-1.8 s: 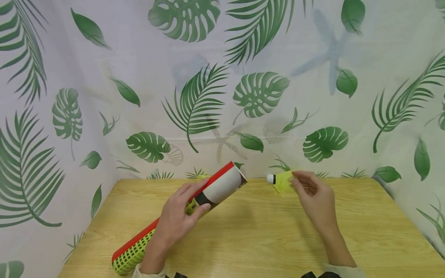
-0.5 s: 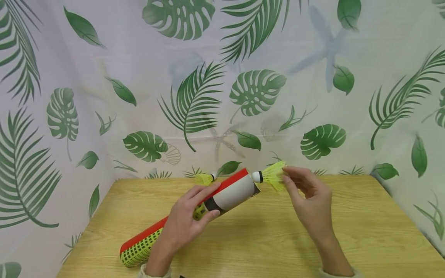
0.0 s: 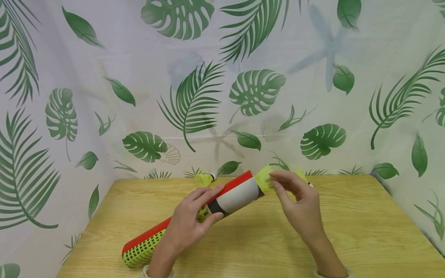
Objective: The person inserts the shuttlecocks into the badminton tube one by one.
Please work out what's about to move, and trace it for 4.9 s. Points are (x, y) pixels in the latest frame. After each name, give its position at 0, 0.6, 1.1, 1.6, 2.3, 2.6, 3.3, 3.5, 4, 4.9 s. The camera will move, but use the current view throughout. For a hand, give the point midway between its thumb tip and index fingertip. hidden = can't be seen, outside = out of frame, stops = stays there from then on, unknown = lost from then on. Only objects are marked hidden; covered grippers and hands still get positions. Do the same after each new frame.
red, white and yellow badminton tube: (191, 220) (192, 219) (192, 220) (190, 219) (154, 217) (131, 222) (125, 224) (125, 224) (123, 225) (135, 225)
yellow shuttlecock: (205, 180) (205, 180) (205, 180) (205, 180) (205, 180) (205, 180) (199, 181) (197, 181) (208, 181) (229, 181)
left hand: (231, 195) (232, 195) (232, 195) (230, 196) (193, 180) (175, 179) (167, 182) (168, 182) (166, 181) (178, 181)
right hand: (274, 177) (267, 182) (264, 182) (262, 182) (254, 180) (234, 183) (212, 180) (211, 181) (216, 179) (240, 172)

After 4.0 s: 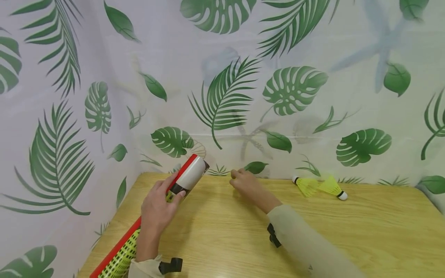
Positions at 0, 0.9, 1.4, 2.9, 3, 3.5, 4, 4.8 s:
red, white and yellow badminton tube: (149, 219) (161, 220) (164, 221) (193, 217) (195, 216) (208, 217) (216, 220) (221, 222)
yellow shuttlecock: (235, 182) (260, 184) (292, 204) (331, 181) (332, 181) (333, 181) (321, 182) (303, 185)
left hand: (191, 179) (204, 180) (208, 181) (234, 185) (236, 186) (246, 192) (256, 197) (261, 199)
right hand: (239, 179) (267, 174) (294, 187) (338, 177) (340, 177) (340, 177) (330, 179) (308, 188)

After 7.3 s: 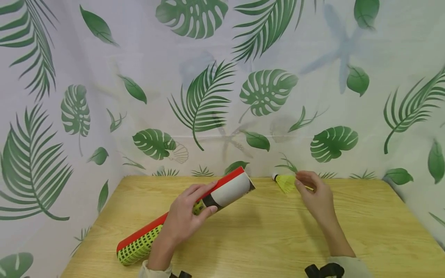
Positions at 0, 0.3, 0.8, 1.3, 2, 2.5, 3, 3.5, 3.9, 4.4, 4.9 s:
yellow shuttlecock: (284, 182) (284, 182) (281, 180) (282, 188) (289, 180) (291, 175) (293, 170) (291, 170) (284, 173) (274, 176) (267, 179)
left hand: (225, 190) (223, 189) (223, 190) (222, 189) (223, 189) (224, 189) (225, 190) (228, 191) (229, 192) (232, 194) (234, 195)
right hand: (296, 174) (289, 175) (285, 178) (287, 181) (298, 176) (300, 172) (304, 168) (301, 170) (293, 172) (282, 176) (272, 181)

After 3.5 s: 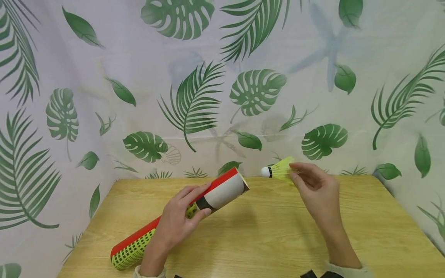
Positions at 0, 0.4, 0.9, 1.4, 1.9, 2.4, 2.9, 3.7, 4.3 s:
red, white and yellow badminton tube: (179, 219) (181, 219) (183, 220) (185, 221) (187, 220) (187, 220) (189, 220) (183, 220) (179, 220)
yellow shuttlecock: (279, 170) (270, 173) (260, 177) (255, 180) (254, 180) (252, 178) (253, 178) hidden hidden
left hand: (220, 192) (222, 193) (224, 194) (226, 195) (227, 195) (228, 196) (230, 197) (224, 193) (221, 193)
right hand: (292, 168) (284, 171) (273, 176) (264, 181) (263, 182) (260, 184) (261, 184) (275, 173) (298, 173)

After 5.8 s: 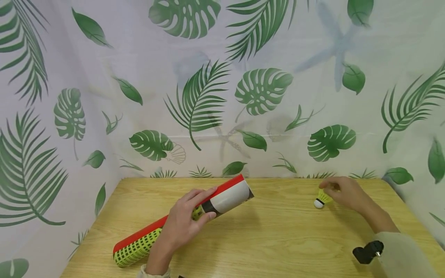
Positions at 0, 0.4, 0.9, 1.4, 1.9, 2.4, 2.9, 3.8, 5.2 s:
red, white and yellow badminton tube: (182, 222) (182, 222) (182, 217) (183, 217) (186, 218) (189, 218) (192, 218) stops
yellow shuttlecock: (323, 198) (321, 192) (321, 181) (320, 182) (306, 181) (295, 180) (280, 180) (266, 186) (263, 184)
left hand: (224, 195) (225, 196) (225, 192) (225, 192) (228, 195) (231, 196) (234, 197) (237, 200) (237, 200)
right hand: (319, 185) (320, 182) (328, 175) (330, 178) (320, 179) (308, 179) (294, 181) (273, 190) (271, 192)

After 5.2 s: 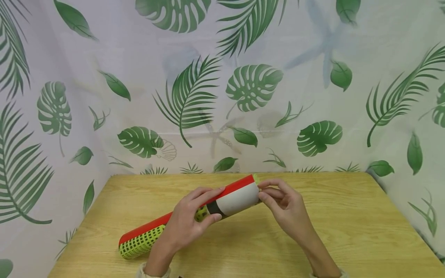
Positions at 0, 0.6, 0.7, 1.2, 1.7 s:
red, white and yellow badminton tube: (188, 217) (190, 218) (191, 219) (204, 219) (212, 224)
left hand: (231, 197) (232, 197) (233, 197) (246, 195) (253, 197)
right hand: (264, 188) (264, 188) (264, 187) (279, 183) (288, 191)

